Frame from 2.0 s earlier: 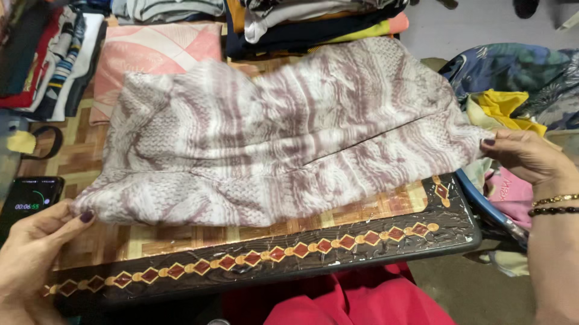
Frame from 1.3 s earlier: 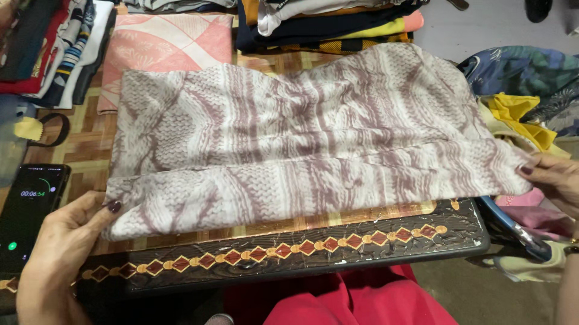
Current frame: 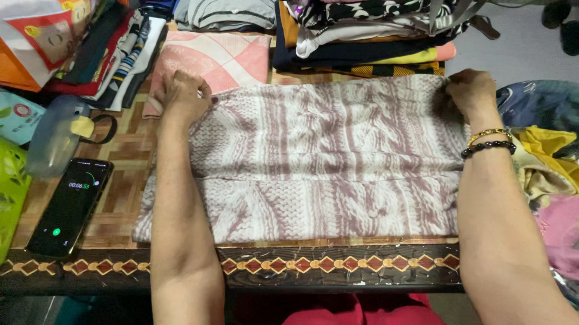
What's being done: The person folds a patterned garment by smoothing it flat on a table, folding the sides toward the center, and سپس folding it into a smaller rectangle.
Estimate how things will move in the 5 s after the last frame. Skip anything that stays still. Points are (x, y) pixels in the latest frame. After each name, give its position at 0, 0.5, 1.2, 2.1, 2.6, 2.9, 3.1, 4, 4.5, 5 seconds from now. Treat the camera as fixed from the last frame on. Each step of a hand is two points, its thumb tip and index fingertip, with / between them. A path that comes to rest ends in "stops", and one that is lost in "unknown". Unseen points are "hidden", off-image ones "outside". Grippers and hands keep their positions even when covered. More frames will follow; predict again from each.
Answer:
white and mauve cable-knit patterned garment: (312, 164) (316, 155) (325, 146) (328, 169) (316, 152) (317, 151) (313, 151) (323, 157) (313, 152) (319, 152)
left hand: (208, 100)/(206, 94) (178, 80)/(173, 78) (153, 59)/(155, 46) (175, 143)/(150, 134) (130, 127)/(108, 119) (165, 137)/(148, 125) (261, 152)/(260, 147) (334, 160)/(335, 155) (338, 150)/(331, 147) (332, 147)/(326, 139)
right hand: (454, 85)/(453, 76) (472, 75)/(469, 68) (545, 80)/(535, 67) (504, 147)/(501, 151) (513, 113)/(518, 116) (503, 118)/(512, 128) (512, 140)/(506, 138) (367, 171)/(363, 164) (553, 152)/(547, 152) (481, 124)/(491, 95)

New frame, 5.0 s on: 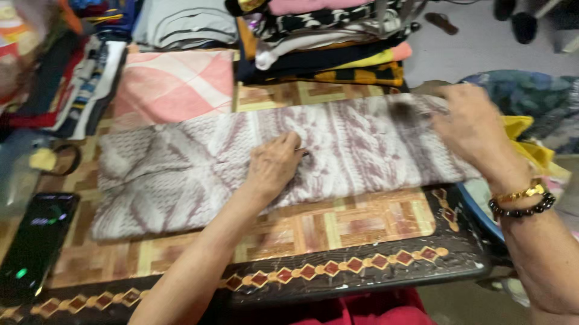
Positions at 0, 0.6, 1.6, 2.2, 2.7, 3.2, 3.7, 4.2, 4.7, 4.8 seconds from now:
white and mauve cable-knit patterned garment: (289, 158) (288, 160) (292, 158) (296, 159) (296, 156) (300, 155) (302, 152) (293, 158) (287, 160) (285, 160)
left hand: (301, 152)/(294, 145) (214, 177)/(206, 170) (309, 158)/(302, 130) (291, 166)/(277, 134) (207, 152)/(188, 128) (195, 150)/(171, 127) (310, 142)/(295, 115) (299, 150)/(293, 121) stops
right hand: (435, 117)/(440, 90) (316, 164)/(309, 129) (338, 142)/(332, 115) (318, 162)/(313, 129) (349, 135)/(351, 108) (381, 116)/(394, 89) (383, 115)/(394, 90) (312, 175)/(307, 136) (411, 104)/(422, 86) (419, 99)/(428, 79)

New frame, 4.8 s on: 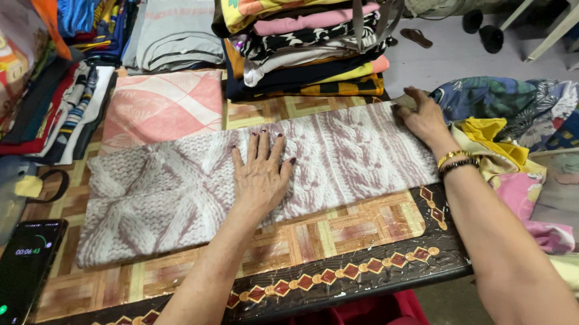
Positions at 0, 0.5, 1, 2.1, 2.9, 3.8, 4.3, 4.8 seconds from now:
white and mauve cable-knit patterned garment: (273, 173) (272, 172) (272, 172) (285, 168) (285, 171) (274, 175) stops
left hand: (289, 163)/(279, 136) (287, 164)/(278, 138) (288, 162)/(278, 136) (176, 147)/(148, 128) (254, 174)/(244, 164) (258, 164)/(258, 162) (255, 172)/(263, 146) (229, 164)/(238, 141)
right hand: (400, 109)/(407, 90) (435, 109)/(431, 104) (414, 79)/(420, 72) (330, 147)/(331, 116) (343, 158)/(339, 141) (299, 215)/(285, 188) (311, 163)/(329, 171) (337, 148)/(353, 158)

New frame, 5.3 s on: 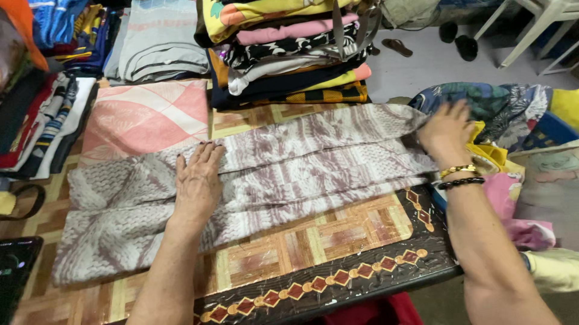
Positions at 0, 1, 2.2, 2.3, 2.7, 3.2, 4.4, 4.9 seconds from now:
white and mauve cable-knit patterned garment: (258, 177) (274, 178) (274, 171) (275, 171) (264, 178) (269, 177) (266, 175) (271, 172)
left hand: (210, 174)/(218, 146) (112, 166)/(120, 163) (76, 167)/(48, 154) (81, 170)/(54, 153) (140, 141)/(127, 123) (248, 168)/(245, 143) (244, 166)/(239, 141) (142, 166)/(115, 147)
right hand: (423, 125)/(453, 95) (293, 140)/(312, 114) (286, 149)/(292, 120) (287, 149)/(292, 119) (284, 147)/(292, 119) (319, 136)/(323, 107) (298, 143)/(297, 118) (294, 150)/(292, 123)

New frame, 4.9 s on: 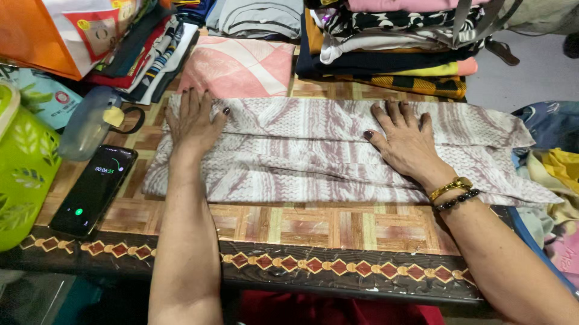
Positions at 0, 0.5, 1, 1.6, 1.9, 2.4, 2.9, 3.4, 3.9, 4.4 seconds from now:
white and mauve cable-knit patterned garment: (339, 151) (340, 152) (344, 150) (339, 153) (331, 152) (334, 155) (328, 152) (327, 152) (341, 151) (341, 148)
left hand: (226, 115)/(206, 92) (322, 129)/(320, 101) (327, 141)/(325, 117) (319, 162)/(325, 160) (316, 147)/(311, 146) (318, 148)/(309, 147) (319, 149)/(310, 145) (320, 148)/(310, 143) (304, 151)/(296, 143) (193, 141)/(185, 132)
right hand: (371, 135)/(376, 108) (346, 139)/(346, 108) (428, 124)/(429, 98) (371, 183)/(373, 162) (452, 149)/(452, 145) (474, 159)/(479, 155) (541, 166)/(554, 163) (543, 145)/(553, 152) (343, 159)/(347, 122) (347, 157)/(352, 124)

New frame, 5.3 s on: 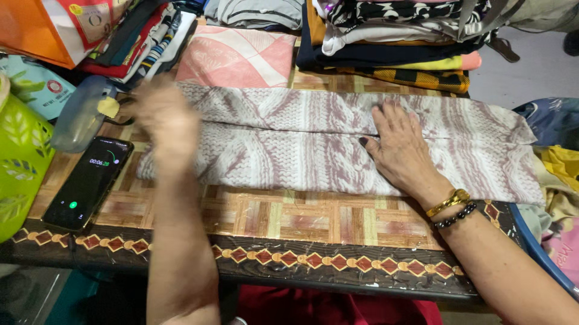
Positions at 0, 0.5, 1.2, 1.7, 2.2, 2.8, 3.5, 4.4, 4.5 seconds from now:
white and mauve cable-knit patterned garment: (342, 142) (342, 143) (339, 140) (339, 139) (336, 140) (321, 143) (322, 145) (330, 143) (330, 143)
left hand: (182, 99)/(158, 75) (324, 137)/(316, 110) (213, 123)/(225, 107) (215, 113)/(221, 114) (333, 137)/(330, 107) (326, 140)/(323, 111) (328, 140)/(323, 113) (334, 141)/(330, 113) (334, 143)/(331, 114)
right hand: (365, 139)/(374, 107) (376, 133)/(380, 106) (409, 123)/(422, 95) (410, 122)/(422, 96) (355, 154)/(355, 122) (504, 113)/(538, 114) (507, 127)/(521, 148) (496, 93)/(530, 80) (420, 109)/(431, 87)

